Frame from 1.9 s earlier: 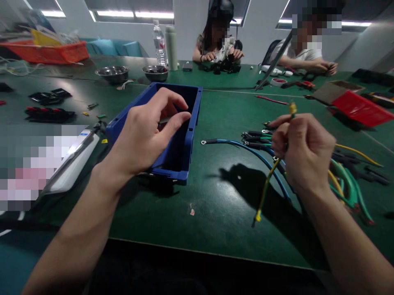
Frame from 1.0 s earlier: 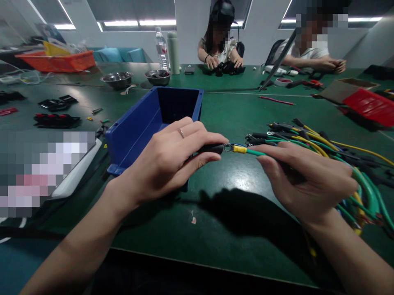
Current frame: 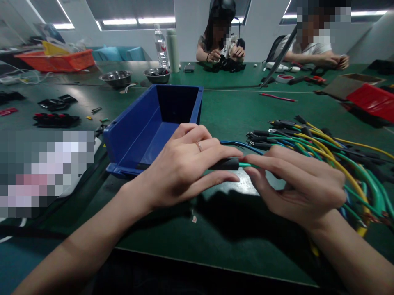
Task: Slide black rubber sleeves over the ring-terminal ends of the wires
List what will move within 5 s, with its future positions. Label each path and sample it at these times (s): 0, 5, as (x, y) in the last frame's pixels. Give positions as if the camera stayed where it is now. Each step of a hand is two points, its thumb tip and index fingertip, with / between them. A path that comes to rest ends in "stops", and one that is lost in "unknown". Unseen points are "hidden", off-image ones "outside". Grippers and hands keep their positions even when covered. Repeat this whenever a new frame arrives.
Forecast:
left hand: (239, 183)/(240, 154) (168, 160)/(176, 166)

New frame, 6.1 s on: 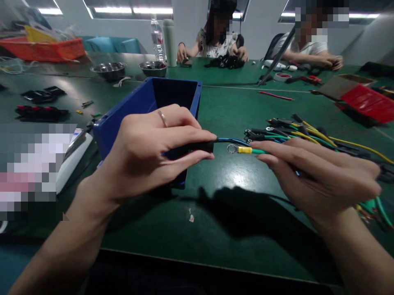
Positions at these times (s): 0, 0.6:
green-yellow wire with ring terminals: (283, 162) (254, 163)
black rubber sleeve: (201, 147) (213, 158)
left hand: (210, 153)/(217, 140) (219, 163)/(224, 154)
right hand: (257, 152)/(255, 146) (250, 160)/(247, 153)

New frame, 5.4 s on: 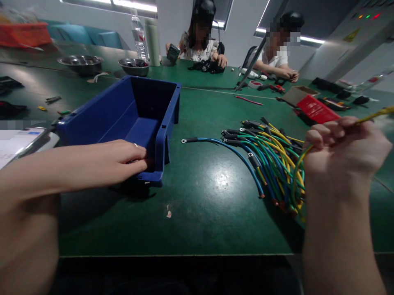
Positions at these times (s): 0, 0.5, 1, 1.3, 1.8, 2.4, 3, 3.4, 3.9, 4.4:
green-yellow wire with ring terminals: (311, 147) (256, 152) (238, 154) (241, 153) (250, 150) (251, 150) (243, 155) (238, 156) (244, 157) (244, 156)
black rubber sleeve: hidden hidden hidden (143, 121) (191, 134) (197, 139) (206, 148) (209, 153) (214, 155) (221, 153)
right hand: (363, 122)/(352, 126) (241, 133)/(237, 149) (218, 152)/(217, 161) (222, 151)/(221, 157) (232, 147)/(230, 151) (230, 148)/(230, 151) (226, 154)/(220, 153) (216, 162)/(216, 153) (215, 162)/(223, 152) (220, 157)/(230, 155)

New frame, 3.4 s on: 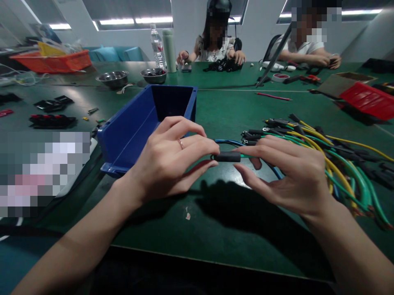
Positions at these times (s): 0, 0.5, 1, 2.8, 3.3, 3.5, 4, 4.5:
green-yellow wire with ring terminals: (262, 161) (270, 162) (270, 161) hidden hidden hidden hidden hidden
green-yellow wire with ring terminals: hidden hidden hidden (337, 169) (314, 165) (302, 163) (268, 157) (271, 159)
black rubber sleeve: (228, 157) (234, 159) (241, 157) hidden hidden hidden hidden hidden
black rubber sleeve: hidden hidden hidden hidden (167, 138) (160, 119) (196, 146) (213, 150)
left hand: (212, 163)/(215, 154) (169, 121)/(167, 127) (166, 162)/(161, 174) (168, 155)/(162, 167) (168, 134)/(168, 144) (160, 114)/(165, 122) (207, 150)/(219, 142) (216, 158)/(230, 145)
right hand: (236, 166)/(236, 157) (235, 167)/(244, 156) (241, 162)/(252, 159) outside/(380, 161) unknown

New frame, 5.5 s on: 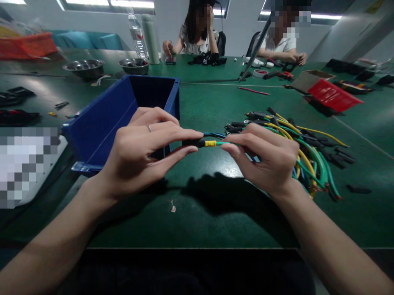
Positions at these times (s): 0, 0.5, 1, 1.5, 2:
green-yellow wire with ring terminals: (241, 150) (247, 147) (243, 149) (239, 153) (232, 159)
black rubber sleeve: (195, 143) (192, 140) (196, 145) (192, 146) (197, 153)
left hand: (196, 151)/(203, 138) (194, 146)/(199, 136) (195, 151)/(202, 139) (193, 151)/(197, 141) (196, 157)/(203, 147)
right hand: (221, 147)/(225, 145) (226, 143)/(231, 142) (222, 149)/(226, 145) (219, 153)/(222, 149) (212, 154)/(214, 152)

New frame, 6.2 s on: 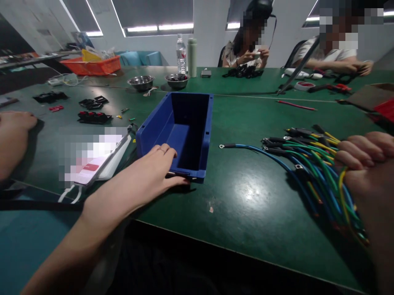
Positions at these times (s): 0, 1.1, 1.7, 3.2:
green-yellow wire with ring terminals: (343, 176) (341, 174) (340, 171) (275, 165)
right hand: outside outside/(393, 155) (392, 133)/(391, 153) (255, 162)/(251, 162)

